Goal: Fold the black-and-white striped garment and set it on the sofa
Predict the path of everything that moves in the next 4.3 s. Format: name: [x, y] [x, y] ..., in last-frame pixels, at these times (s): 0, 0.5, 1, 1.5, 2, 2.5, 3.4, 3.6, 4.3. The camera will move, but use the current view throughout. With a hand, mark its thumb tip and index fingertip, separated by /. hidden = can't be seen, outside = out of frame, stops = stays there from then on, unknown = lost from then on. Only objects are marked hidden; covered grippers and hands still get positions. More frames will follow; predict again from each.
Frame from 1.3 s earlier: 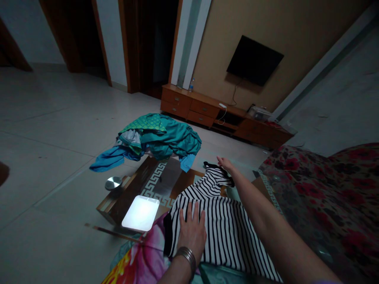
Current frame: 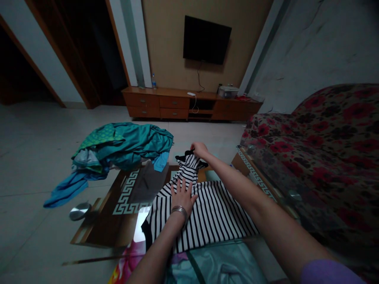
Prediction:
right hand: [194, 152]/[192, 151] [191, 160]/[194, 158] [182, 186]/[182, 186] [186, 176]/[183, 174] [198, 162]/[193, 159] [196, 161]/[187, 162] [192, 164]/[187, 165] [189, 164]/[184, 164] [197, 161]/[192, 157]

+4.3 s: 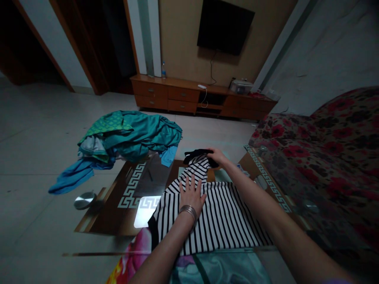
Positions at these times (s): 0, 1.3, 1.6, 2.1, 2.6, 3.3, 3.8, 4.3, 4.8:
black-and-white striped garment: [208, 215] [210, 215] [210, 215] [210, 215] [209, 213] [216, 214] [225, 226] [224, 223] [213, 213]
left hand: [205, 194]/[201, 180] [205, 194]/[199, 181] [205, 194]/[198, 180] [205, 193]/[198, 180] [207, 193]/[201, 179] [208, 218]/[204, 201] [207, 215]/[206, 197] [182, 218]/[181, 208] [162, 211]/[165, 198]
right hand: [209, 158]/[203, 153] [191, 146]/[191, 146] [194, 153]/[195, 150] [207, 150]/[209, 149] [205, 153]/[208, 153] [197, 152]/[196, 148] [209, 198]/[201, 189] [236, 253]/[221, 251] [232, 221]/[221, 215]

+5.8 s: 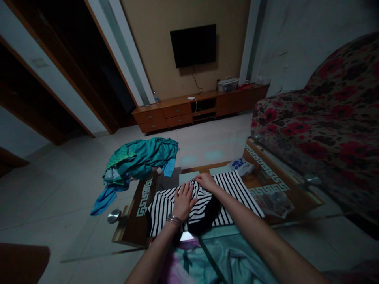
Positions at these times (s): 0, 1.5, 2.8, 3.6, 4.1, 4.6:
black-and-white striped garment: [204, 204] [202, 206] [168, 212] [164, 214] stops
left hand: [195, 199]/[193, 186] [205, 195]/[205, 187] [176, 208]/[189, 199] [176, 215]/[182, 205] [173, 237]/[173, 228] [198, 226]/[193, 209]
right hand: [196, 179]/[194, 180] [245, 192]/[252, 189] [155, 201]/[158, 189] [154, 207]/[152, 202] [190, 193]/[185, 191] [180, 198]/[178, 194]

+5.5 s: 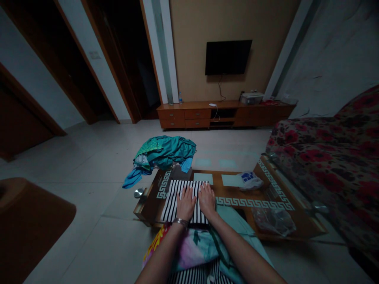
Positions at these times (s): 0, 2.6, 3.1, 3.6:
black-and-white striped garment: [187, 201] [311, 181] stops
left hand: [194, 198]/[193, 189] [173, 169]/[176, 162] unknown
right hand: [200, 192]/[200, 186] [266, 211]/[264, 208] [268, 208]/[264, 207] [271, 205]/[266, 205]

